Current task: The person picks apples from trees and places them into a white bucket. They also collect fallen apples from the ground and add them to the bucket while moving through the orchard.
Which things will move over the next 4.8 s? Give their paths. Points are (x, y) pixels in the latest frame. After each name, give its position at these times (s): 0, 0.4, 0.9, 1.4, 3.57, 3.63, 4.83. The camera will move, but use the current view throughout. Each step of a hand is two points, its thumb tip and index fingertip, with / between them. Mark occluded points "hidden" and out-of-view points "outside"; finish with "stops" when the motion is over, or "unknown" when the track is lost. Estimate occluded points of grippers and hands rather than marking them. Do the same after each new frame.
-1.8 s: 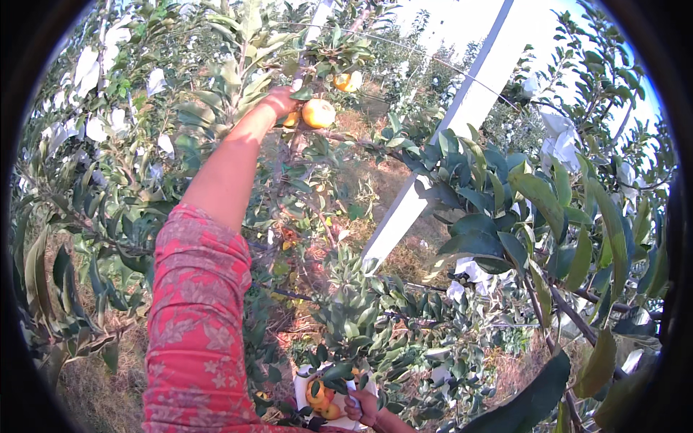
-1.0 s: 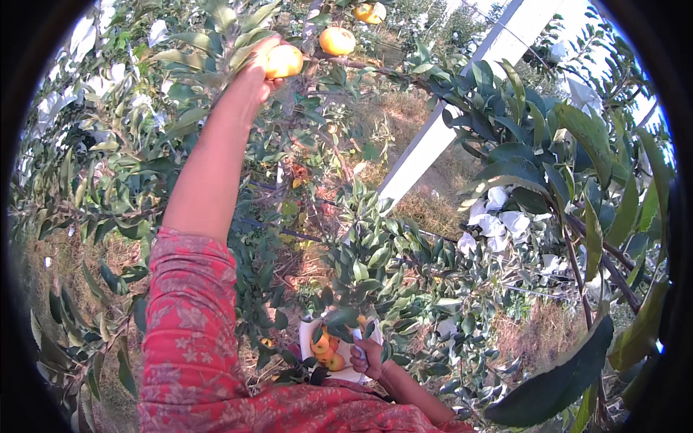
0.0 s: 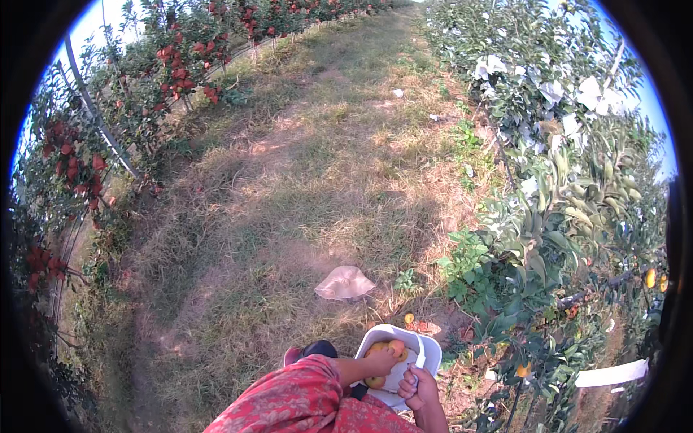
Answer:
white bucket: (398, 366) (306, 333) (239, 262) (241, 212) (170, 104) stops
yellow-orange apple: (395, 350) (322, 356) (239, 290) (238, 231) hidden hidden hidden
left hand: (387, 370)/(391, 363) (320, 355)/(323, 351) (146, 317)/(146, 312) (147, 344)/(149, 345) (132, 115)/(133, 115) stops
right hand: (413, 366)/(413, 368) (330, 320)/(329, 323) (260, 229)/(259, 231) (254, 187)/(256, 190) (176, 92)/(176, 93) (175, 92)/(175, 93) (173, 98)/(173, 98)

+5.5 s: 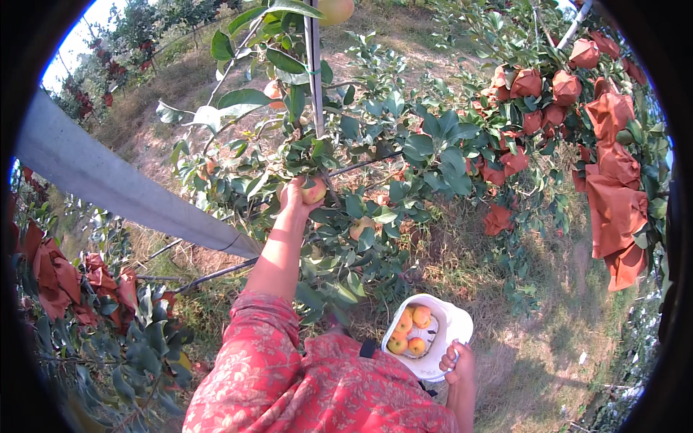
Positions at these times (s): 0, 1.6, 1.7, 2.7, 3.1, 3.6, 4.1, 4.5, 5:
white bucket: (428, 337) (416, 322) (416, 322) (415, 329) (416, 329) (419, 330) (418, 322) (406, 323) (412, 326)
yellow-red apple: (313, 191) (403, 336) (404, 338) (398, 345) (401, 345) (407, 347) (414, 333) hidden hidden
red-blushed apple: (276, 95) hidden hidden (269, 94) (272, 93) (248, 81) (407, 313) (390, 325) (399, 330)
left hand: (300, 175)/(302, 175) (396, 284)/(400, 279) (371, 241)/(373, 236) (279, 90)/(283, 82) (276, 87)/(283, 82) (253, 78)/(238, 63) (409, 328)/(413, 321) (359, 266)/(364, 257) (203, 154)/(209, 158)
right hand: (455, 342)/(456, 345) (453, 325)/(453, 329) (452, 326)/(451, 330) (444, 337)/(444, 344) (445, 339)/(445, 346) (445, 339)/(444, 342) (437, 333)/(438, 332) (439, 332)/(438, 335) (444, 334)/(444, 337)

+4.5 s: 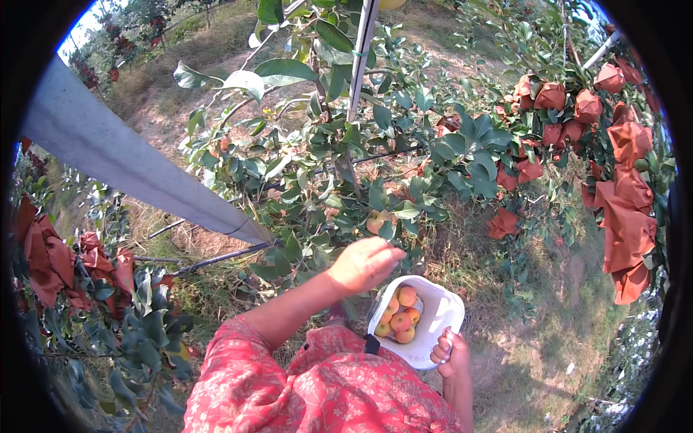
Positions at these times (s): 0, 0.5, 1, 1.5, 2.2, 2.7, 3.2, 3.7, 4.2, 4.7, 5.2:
white bucket: (417, 320) (422, 324) (422, 323) (425, 317) (421, 328) (412, 338) (414, 338) (433, 342) (441, 347) (414, 342) (404, 340)
yellow-red apple: (221, 145) (219, 145) (211, 124) (412, 307) (414, 304) hidden hidden hidden hidden hidden hidden
pale yellow apple: hidden hidden hidden hidden hidden (278, 152) (284, 134) (413, 346) (435, 350) hidden hidden
left hand: (379, 260)/(385, 251) (214, 131)/(219, 136) (211, 120)/(209, 119) (404, 314)/(412, 289) (280, 154)/(285, 153) (287, 169)/(289, 159) (287, 147)/(286, 134) (406, 353)/(416, 334) (438, 323)/(438, 320) (391, 203)/(395, 190) (391, 205)/(388, 193)
right hand: (449, 332)/(448, 334) (453, 334)/(453, 337) (453, 335)/(452, 339) (449, 325)/(449, 329) (446, 341)/(447, 344) (442, 364)/(440, 368) (438, 358)/(437, 363) (445, 357)/(444, 358) (443, 364)/(443, 365) (418, 369)/(418, 371) (415, 368)/(414, 370)

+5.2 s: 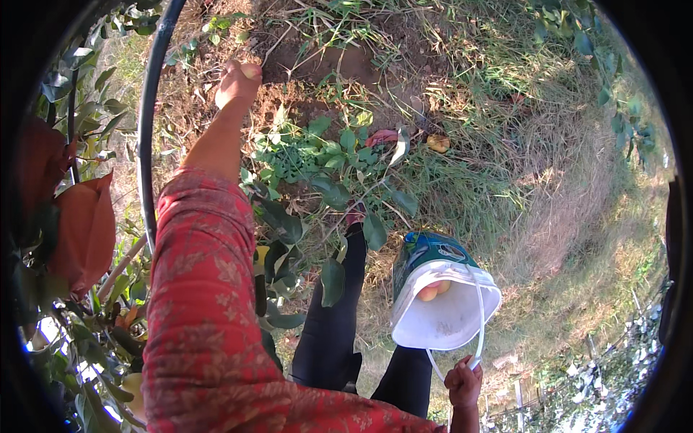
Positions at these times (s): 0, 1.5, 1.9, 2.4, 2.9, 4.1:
white bucket: (444, 297) (505, 408) (491, 415) (459, 419) (453, 422) (485, 411)
left hand: (259, 74)/(237, 65) (261, 329)/(232, 302) (262, 344)/(240, 293) (272, 346)/(232, 307) (317, 423)/(262, 372) (255, 278)/(239, 248)
right hand: (463, 364)/(463, 366) (554, 421)/(545, 430) outside outside outside (507, 432)/(509, 429)

